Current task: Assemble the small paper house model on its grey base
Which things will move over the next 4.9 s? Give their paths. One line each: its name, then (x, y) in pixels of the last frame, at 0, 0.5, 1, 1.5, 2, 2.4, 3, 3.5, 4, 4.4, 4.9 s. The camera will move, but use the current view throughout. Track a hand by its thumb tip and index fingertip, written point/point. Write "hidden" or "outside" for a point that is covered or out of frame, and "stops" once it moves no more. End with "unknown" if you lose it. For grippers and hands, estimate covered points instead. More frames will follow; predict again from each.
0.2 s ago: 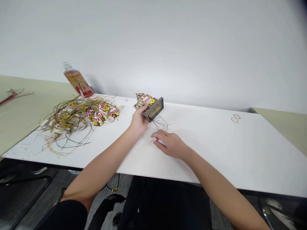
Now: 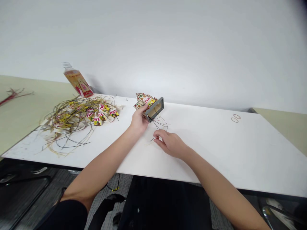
paper house model with striped awning on grey base: (150, 105) (150, 105) (150, 105) (151, 105) (158, 109) stops
left hand: (148, 104)/(149, 103) (148, 105)/(149, 103) (148, 105)/(149, 103) (149, 105)/(150, 103) (157, 109)/(160, 107) (156, 108)/(160, 107) (157, 109)/(160, 108) (152, 103)/(156, 104) (151, 102)/(157, 105) (152, 103)/(157, 106) (154, 103)/(160, 105)
right hand: (156, 140)/(155, 137) (156, 140)/(156, 140) (156, 139)/(156, 139) (155, 139)/(154, 138) (162, 129)/(162, 125) (166, 126)/(165, 124) (164, 128)/(164, 130) (171, 122)/(170, 124) (172, 122)/(170, 125) (172, 122)/(170, 124) (163, 134)/(159, 132)

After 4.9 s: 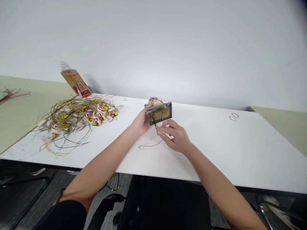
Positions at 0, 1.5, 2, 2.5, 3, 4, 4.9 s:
paper house model with striped awning on grey base: (157, 110) (163, 113) (159, 106) (158, 106) (157, 106) (154, 104) (152, 103)
left hand: (152, 103)/(159, 105) (163, 110)/(163, 110) (161, 111)/(152, 102) (159, 108)/(151, 102) (158, 107)/(151, 102) (153, 103)/(150, 101) (150, 102)/(151, 101)
right hand: (161, 133)/(157, 131) (153, 146)/(158, 123) (160, 133)/(164, 120) (161, 131)/(164, 123) (160, 134)/(161, 126) (160, 136)/(156, 129) (158, 138)/(157, 135)

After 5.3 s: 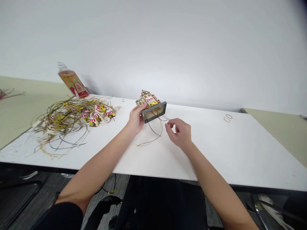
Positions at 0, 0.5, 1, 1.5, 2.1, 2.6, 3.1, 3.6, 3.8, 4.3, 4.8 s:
left hand: (148, 103)/(149, 102) (149, 103)/(150, 103) (149, 104)/(151, 103) (149, 104)/(151, 103) (149, 104)/(150, 104) (150, 105)/(151, 104) (150, 105)/(151, 104) (150, 105)/(151, 105) (150, 105)/(152, 104) (151, 106)/(152, 105) (155, 109)/(150, 105)
right hand: (168, 125)/(168, 126) (169, 124)/(168, 120) (167, 124)/(165, 124) (164, 124)/(165, 125) (165, 125)/(165, 128) (164, 127)/(164, 127) (165, 126)/(163, 126) (164, 129)/(161, 130) (164, 130)/(161, 132) (161, 132)/(161, 134) (158, 132)/(161, 126)

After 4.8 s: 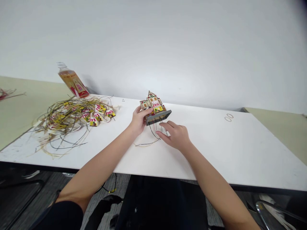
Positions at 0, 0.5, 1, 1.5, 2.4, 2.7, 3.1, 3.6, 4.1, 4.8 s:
paper house model with striped awning on grey base: (154, 108) (156, 111) (158, 112) (159, 113) (159, 113) (159, 113) (157, 112) (156, 110) (161, 113) (162, 114)
left hand: (155, 109)/(150, 104) (158, 115)/(150, 103) (161, 119)/(151, 101) (162, 121)/(151, 101) (162, 121)/(150, 102) (162, 120)/(151, 102) (161, 117)/(149, 103) (160, 117)/(141, 100) (167, 122)/(154, 107) (166, 122)/(154, 106)
right hand: (158, 131)/(161, 126) (167, 124)/(167, 124) (168, 123)/(167, 123) (168, 123)/(166, 123) (169, 122)/(168, 122) (168, 121)/(167, 118) (169, 121)/(168, 120) (166, 117)/(163, 121) (169, 114)/(165, 120) (168, 115)/(164, 122)

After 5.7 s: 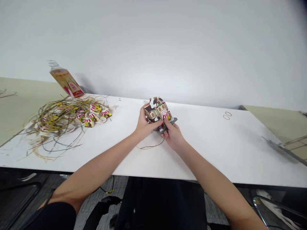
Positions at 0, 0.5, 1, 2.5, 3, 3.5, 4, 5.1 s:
paper house model with striped awning on grey base: (159, 113) (158, 112) (159, 113) (160, 113) (159, 113) (153, 114) (149, 111) (157, 113)
left hand: (164, 122)/(151, 105) (162, 120)/(150, 105) (163, 122)/(151, 106) (164, 122)/(152, 106) (164, 123)/(150, 105) (158, 115)/(144, 106) (153, 110)/(141, 105) (162, 120)/(147, 104)
right hand: (163, 115)/(162, 122) (165, 116)/(162, 120) (165, 116)/(164, 121) (165, 116)/(164, 120) (164, 116)/(164, 121) (156, 120)/(157, 126) (159, 119)/(157, 125) (163, 120)/(165, 123)

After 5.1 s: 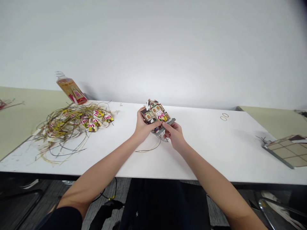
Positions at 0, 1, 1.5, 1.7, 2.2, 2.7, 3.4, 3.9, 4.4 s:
paper house model with striped awning on grey base: (156, 116) hidden hidden outside hidden hidden hidden hidden hidden
paper house model without awning on grey base: (289, 151) (289, 151) (289, 151) (289, 151) (289, 151) outside (172, 109) (169, 112) (165, 120)
right hand: (163, 122)/(164, 125) (165, 123)/(162, 122) (187, 127)/(186, 123) unknown

